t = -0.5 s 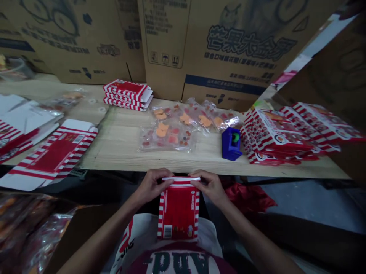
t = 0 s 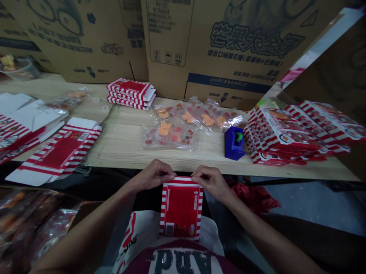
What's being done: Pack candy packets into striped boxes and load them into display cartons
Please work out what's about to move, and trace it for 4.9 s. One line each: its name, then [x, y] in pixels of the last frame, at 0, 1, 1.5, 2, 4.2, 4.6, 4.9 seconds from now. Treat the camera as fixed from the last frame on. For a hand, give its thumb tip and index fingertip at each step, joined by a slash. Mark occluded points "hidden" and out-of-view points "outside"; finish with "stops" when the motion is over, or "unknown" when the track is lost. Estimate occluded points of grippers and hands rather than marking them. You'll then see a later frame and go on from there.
red striped candy box: [181, 208] [176, 205] [177, 203] [182, 207] [290, 125] stops
red striped candy box: [130, 87] [130, 87] [130, 87] [130, 87] [133, 78] [104, 104] [108, 152]
left hand: [175, 178]/[176, 182] [180, 176]/[177, 177] [179, 176]/[175, 177] [180, 176]/[177, 176] [143, 98]/[142, 80] [124, 130]/[126, 102] [131, 169]/[131, 139]
right hand: [191, 178]/[194, 181] [239, 147]/[240, 149] [246, 148]/[244, 151] [242, 161]/[240, 165] unknown

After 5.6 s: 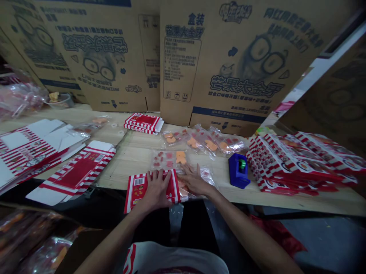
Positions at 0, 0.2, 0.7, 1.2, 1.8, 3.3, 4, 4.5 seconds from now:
red striped candy box: [153, 190] [157, 191] [163, 189] [189, 221] [188, 233] [187, 239] [182, 234] [185, 236]
left hand: [170, 203]/[170, 172] [169, 209]/[171, 174] [174, 203]/[169, 174] [181, 206]/[174, 181] [180, 198]/[177, 191] [186, 205]/[186, 207] [185, 201]/[182, 198] [189, 202]/[186, 202]
right hand: [184, 181]/[174, 177] [191, 175]/[183, 171] [188, 195]/[192, 181] [205, 199]/[209, 187] [200, 202]/[201, 195] [203, 205]/[202, 210] [246, 172]/[244, 176] [243, 187]/[243, 191]

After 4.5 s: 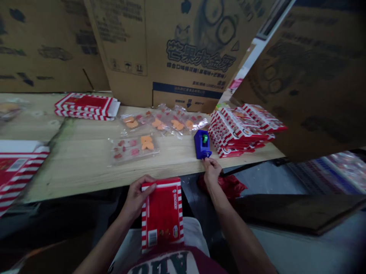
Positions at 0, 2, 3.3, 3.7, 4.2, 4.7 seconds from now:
red striped candy box: [162, 213] [243, 119] stops
red striped candy box: [86, 103] [92, 104] [102, 174] [119, 172] [129, 173] [153, 196]
clear candy packet: [134, 147] [134, 147] [166, 155] [166, 161] [163, 165] hidden
left hand: [155, 186]/[153, 187] [100, 115]/[101, 96] [120, 185]/[115, 154] [135, 184]/[132, 152] [143, 187]/[140, 157] [148, 181]/[136, 160]

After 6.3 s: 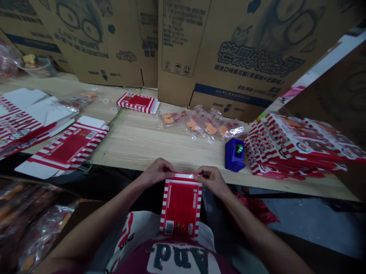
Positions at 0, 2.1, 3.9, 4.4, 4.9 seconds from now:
red striped candy box: [182, 205] [179, 211] [328, 131] stops
red striped candy box: [138, 103] [138, 103] hidden [131, 125] [152, 155]
left hand: [176, 177]/[176, 177] [184, 179]/[181, 177] unknown
right hand: [193, 177]/[195, 178] [239, 170]/[233, 175] outside [199, 121]/[199, 121] unknown

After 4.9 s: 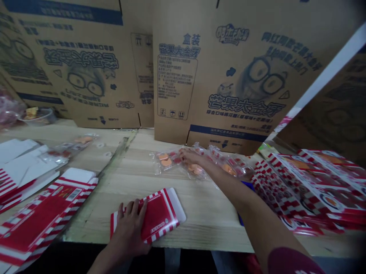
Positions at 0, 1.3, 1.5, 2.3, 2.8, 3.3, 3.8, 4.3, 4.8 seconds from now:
red striped candy box: [148, 217] [120, 237] [124, 236] outside outside outside outside outside outside
left hand: [144, 240]/[146, 202] [136, 248]/[131, 208] [140, 248]/[135, 207] [170, 264]/[166, 224] [172, 254]/[168, 244] [169, 261]/[170, 259] [175, 262]/[170, 266] [173, 266]/[174, 266] [177, 255]/[176, 251]

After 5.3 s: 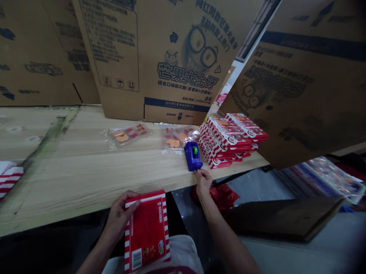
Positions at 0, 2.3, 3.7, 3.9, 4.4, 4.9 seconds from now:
red striped candy box: [146, 231] [238, 129] stops
red striped candy box: hidden outside [135, 191] [136, 190] [135, 221] [134, 226]
left hand: [140, 200]/[136, 198] outside [120, 190]/[124, 190] [122, 199]/[129, 198] [121, 197]/[122, 182] [123, 194]/[125, 186]

